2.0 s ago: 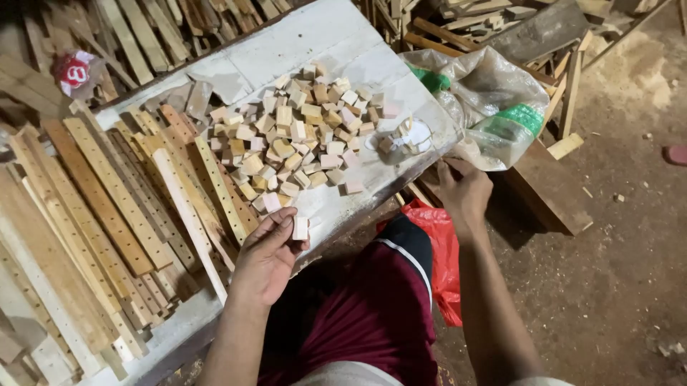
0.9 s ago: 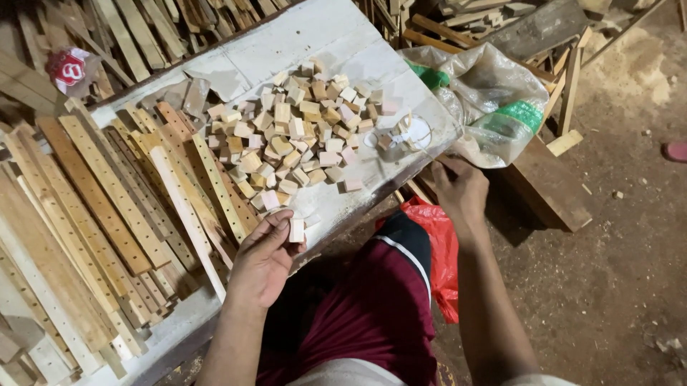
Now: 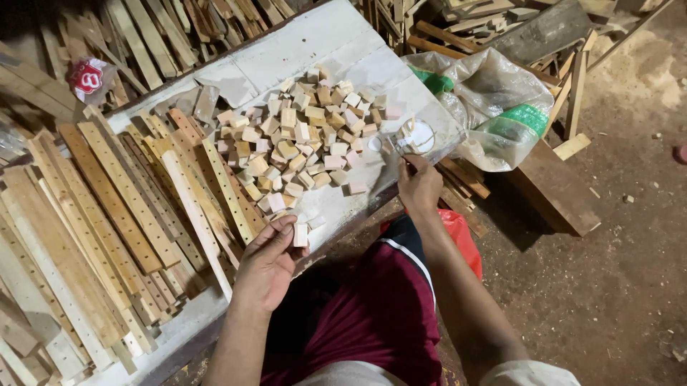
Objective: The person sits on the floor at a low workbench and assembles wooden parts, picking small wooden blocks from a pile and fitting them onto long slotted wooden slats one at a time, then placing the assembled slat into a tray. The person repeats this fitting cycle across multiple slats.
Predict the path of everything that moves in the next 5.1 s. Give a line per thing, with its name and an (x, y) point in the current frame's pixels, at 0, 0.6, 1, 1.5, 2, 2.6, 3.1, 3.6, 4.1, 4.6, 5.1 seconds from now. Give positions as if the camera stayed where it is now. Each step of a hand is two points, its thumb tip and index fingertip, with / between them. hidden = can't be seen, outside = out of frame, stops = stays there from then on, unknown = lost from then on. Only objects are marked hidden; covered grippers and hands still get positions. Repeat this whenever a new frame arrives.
small pinkish wooden block: (301, 235) (294, 231) (278, 245) (267, 222) (246, 216) (140, 265) (139, 290) (119, 319) (128, 322) (131, 307) (126, 322)
long pale wooden slat with holes: (199, 223) (199, 223) (199, 223) (205, 231) (154, 281) (159, 289) (137, 304) (135, 322) (146, 326) (147, 317) (144, 327)
left hand: (289, 228)/(296, 216) (285, 225)/(289, 215) (265, 240)/(270, 245) (212, 224)/(207, 235) (146, 268)/(147, 262) (131, 300)/(110, 269) (119, 324)/(110, 281) (110, 338)/(105, 298) (134, 334)/(122, 301) (126, 333)/(112, 295) (129, 332)/(114, 296)
right hand: (397, 162)/(399, 158) (329, 231)/(324, 214) (285, 239)/(271, 224) (277, 221)/(279, 223) (255, 213)/(244, 202) (139, 281)/(148, 244) (143, 305)/(151, 273) (146, 311)/(135, 300) (152, 319)/(150, 308) (158, 308)/(150, 295) (149, 320)/(144, 312)

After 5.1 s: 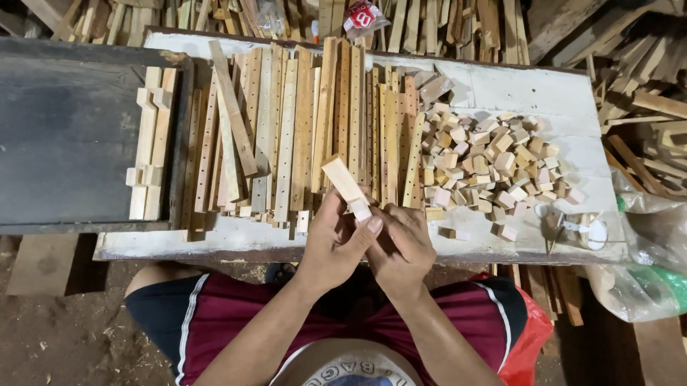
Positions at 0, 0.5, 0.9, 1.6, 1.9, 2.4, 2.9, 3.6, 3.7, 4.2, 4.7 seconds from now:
small pinkish wooden block: (361, 210) (361, 209) (358, 206) (360, 200) (362, 202) (321, 180) (296, 302) (431, 294) (440, 294) (463, 304) (470, 312)
long pale wooden slat with holes: (371, 223) (372, 224) (370, 222) (371, 216) (373, 219) (344, 198) (319, 274) (398, 235) (405, 244) (424, 255) (431, 259)
small yellowish wooden block: (450, 231) (450, 231) (450, 231) (450, 231) (450, 231) (450, 231) (450, 231) (450, 231) (450, 231) (468, 234) (444, 231)
left hand: (376, 220)/(365, 187) (373, 215)/(364, 189) (373, 214)/(364, 189) (380, 207)/(373, 185) (377, 208)/(370, 186) (332, 202)/(307, 221) (364, 270)/(354, 265) (389, 199)/(379, 199) (389, 205)/(382, 195) (412, 223)/(407, 208) (419, 233)/(419, 210)
right hand: (365, 220)/(373, 212) (364, 219)/(373, 210) (363, 218)/(371, 209) (363, 209)/(367, 203) (363, 212)/(368, 203) (389, 252)/(388, 267) (394, 224)/(389, 189) (452, 251)/(449, 248) (488, 249)/(490, 238) (470, 244)/(481, 234) (445, 249)/(451, 236)

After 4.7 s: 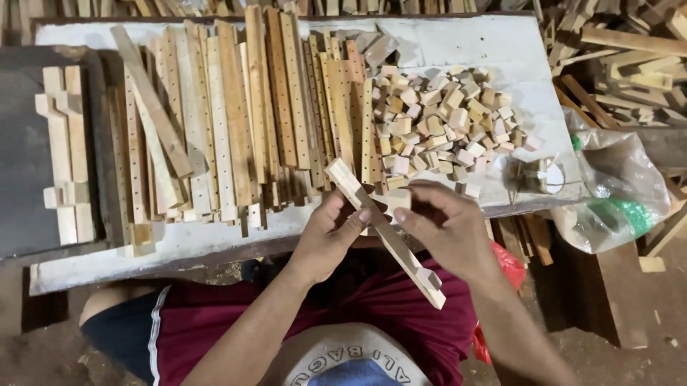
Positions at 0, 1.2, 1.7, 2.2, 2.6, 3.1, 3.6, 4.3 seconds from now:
long pale wooden slat with holes: (385, 233) (367, 238) (360, 241) (359, 245) (361, 245) (357, 248) stops
small yellowish wooden block: (398, 202) (349, 219) (343, 223) (340, 225) (347, 220) (337, 225) (335, 223) (343, 214)
tiny wooden splinter: hidden (376, 234) hidden hidden hidden (372, 259) (369, 253) hidden
left hand: (369, 209)/(368, 184) (352, 231)/(347, 198) (350, 236)/(346, 208) (348, 237)/(342, 214) (306, 216)/(338, 198) (342, 238)/(341, 207) (341, 234)/(339, 206) (311, 192)/(343, 191)
right hand: (398, 221)/(404, 206) (362, 226)/(364, 221) (349, 229)/(353, 229) (345, 226)/(346, 228) (342, 235)/(356, 227) (343, 232)/(350, 230) (339, 227)/(344, 228) (345, 232)/(352, 218)

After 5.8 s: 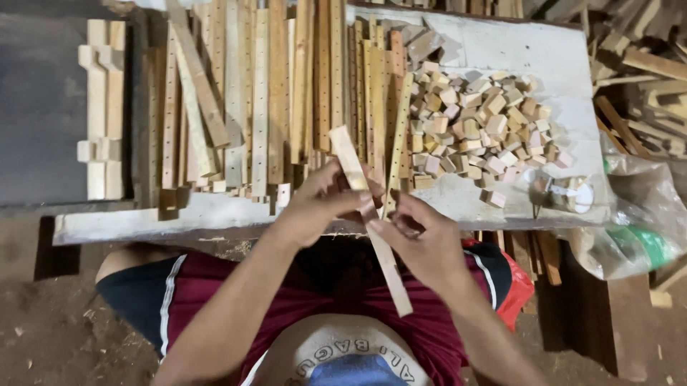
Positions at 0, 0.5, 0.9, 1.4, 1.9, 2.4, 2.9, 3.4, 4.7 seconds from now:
small pinkish wooden block: hidden (365, 273) (250, 263) (63, 199) (74, 171) (60, 162) (76, 164) (86, 165) (124, 154)
long pale wooden slat with holes: (372, 221) (349, 215) (199, 204) outside (23, 118) (31, 107) (47, 107) (56, 109) (203, 139)
small yellowish wooden block: (357, 180) (338, 153) (189, 126) outside (25, 61) (52, 52) (58, 53) (69, 55) (146, 59)
tiny wooden splinter: (386, 204) (340, 218) (241, 222) (126, 198) hidden hidden hidden hidden hidden
left hand: (371, 199)/(370, 173) (349, 194)/(345, 192) (236, 182)/(239, 186) (7, 126)/(11, 115) (46, 109)/(37, 101) (65, 102)/(61, 94) (81, 110)/(73, 100) (86, 109)/(85, 100) (404, 162)/(406, 159)
right hand: (376, 226)/(389, 201) (361, 215)/(358, 229) (260, 198)/(258, 209) (141, 211)/(148, 196) (97, 176)/(111, 165) (95, 163)/(106, 152) (93, 171)/(105, 163) (95, 171)/(104, 164) (435, 185)/(437, 178)

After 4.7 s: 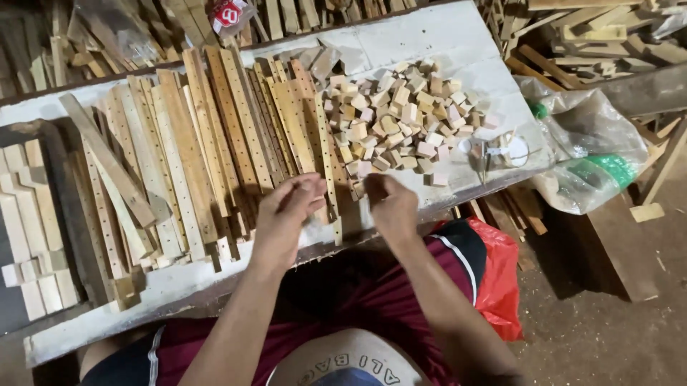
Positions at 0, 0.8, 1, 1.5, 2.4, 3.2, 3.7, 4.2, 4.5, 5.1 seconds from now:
thin glue applicator stick: (484, 163) (484, 163) (484, 163) (476, 166) (482, 159) (430, 201) (431, 204) (441, 209) (450, 189) (480, 157)
small pale wooden block: hidden (410, 174) (430, 180) (445, 185) (450, 189) (434, 177) (439, 178) (440, 180) (414, 197) (422, 197)
left hand: (309, 183)/(317, 178) (381, 181)/(375, 177) (403, 191)/(393, 180) (411, 197)/(404, 189) (412, 194)/(412, 187) (392, 185)/(405, 174) (397, 189)/(409, 175) (401, 191)/(407, 179) (396, 215)/(397, 202) (384, 219)/(381, 203)
right hand: (364, 189)/(365, 181) (378, 196)/(385, 167) (464, 183)/(467, 179) (470, 180)/(471, 179) (486, 170)/(479, 170) (434, 212)/(435, 202) (429, 216)/(433, 206) (438, 217)/(440, 207) (456, 202)/(457, 195) (477, 167)/(480, 163)

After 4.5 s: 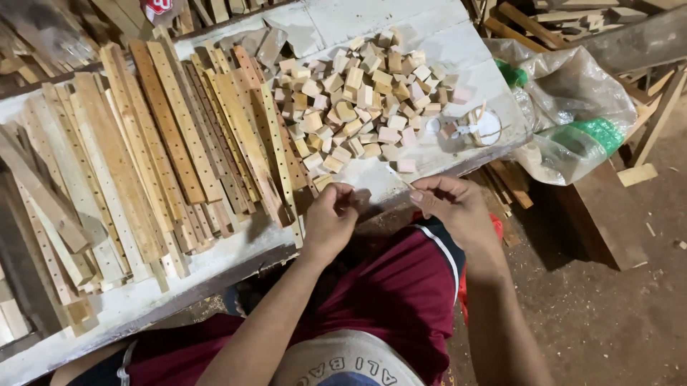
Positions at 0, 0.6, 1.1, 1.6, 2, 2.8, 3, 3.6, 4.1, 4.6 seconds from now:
thin glue applicator stick: (403, 180) (446, 137) (451, 137) (460, 132) (450, 128) (388, 173) (380, 165) (381, 173) (429, 158) (466, 147)
small pale wooden block: hidden hidden hidden (337, 156) (358, 160) (358, 167) (359, 171) (357, 174) (353, 175) (360, 184)
left hand: (355, 210)/(355, 194) (345, 213)/(340, 196) (353, 168)/(330, 157) (353, 165)/(339, 141) (359, 173)/(352, 146) (358, 182)/(354, 152) (359, 185)/(355, 153) (357, 189)/(355, 158) (354, 192)/(350, 159) (361, 200)/(355, 171)
right hand: (410, 194)/(413, 185) (444, 147)/(447, 143) (449, 146)/(447, 149) (459, 140)/(450, 143) (457, 139)/(448, 144) (400, 174)/(397, 171) (396, 170)/(394, 165) (395, 180)/(390, 175) (433, 165)/(427, 161) (463, 156)/(467, 155)

